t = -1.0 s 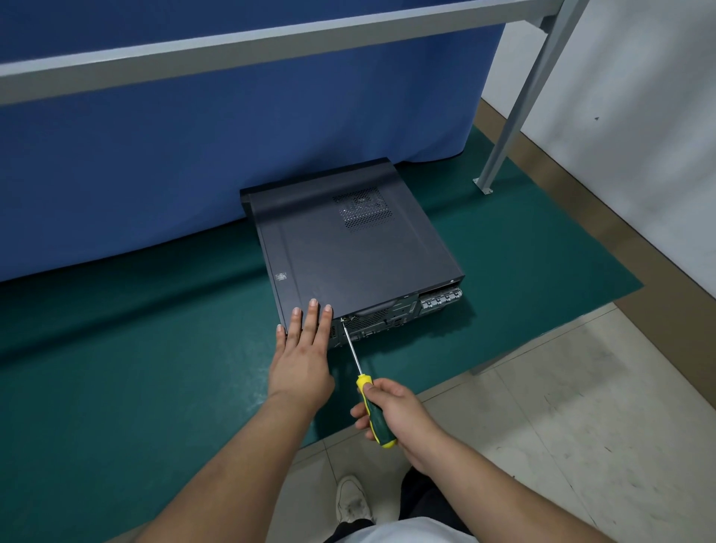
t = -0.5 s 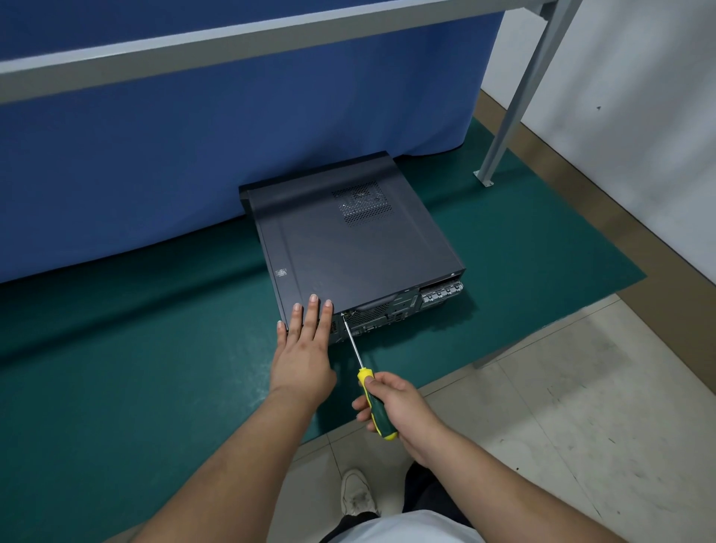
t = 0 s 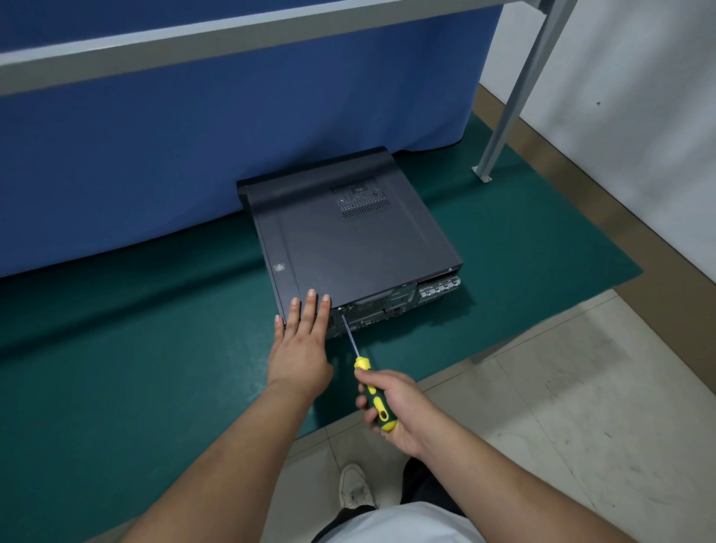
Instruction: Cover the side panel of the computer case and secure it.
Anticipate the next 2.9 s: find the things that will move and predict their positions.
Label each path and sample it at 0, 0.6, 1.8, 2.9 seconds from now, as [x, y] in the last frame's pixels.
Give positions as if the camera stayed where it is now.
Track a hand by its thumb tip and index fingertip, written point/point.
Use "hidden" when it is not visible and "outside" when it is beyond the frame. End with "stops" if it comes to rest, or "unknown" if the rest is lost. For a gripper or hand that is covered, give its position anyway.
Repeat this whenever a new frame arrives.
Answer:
left hand: [315, 356]/[319, 292] [313, 354]/[320, 291] [358, 334]/[356, 328] [349, 330]/[344, 317]
right hand: [354, 371]/[355, 386] [361, 359]/[350, 380] [361, 366]/[348, 385] [361, 355]/[349, 375]

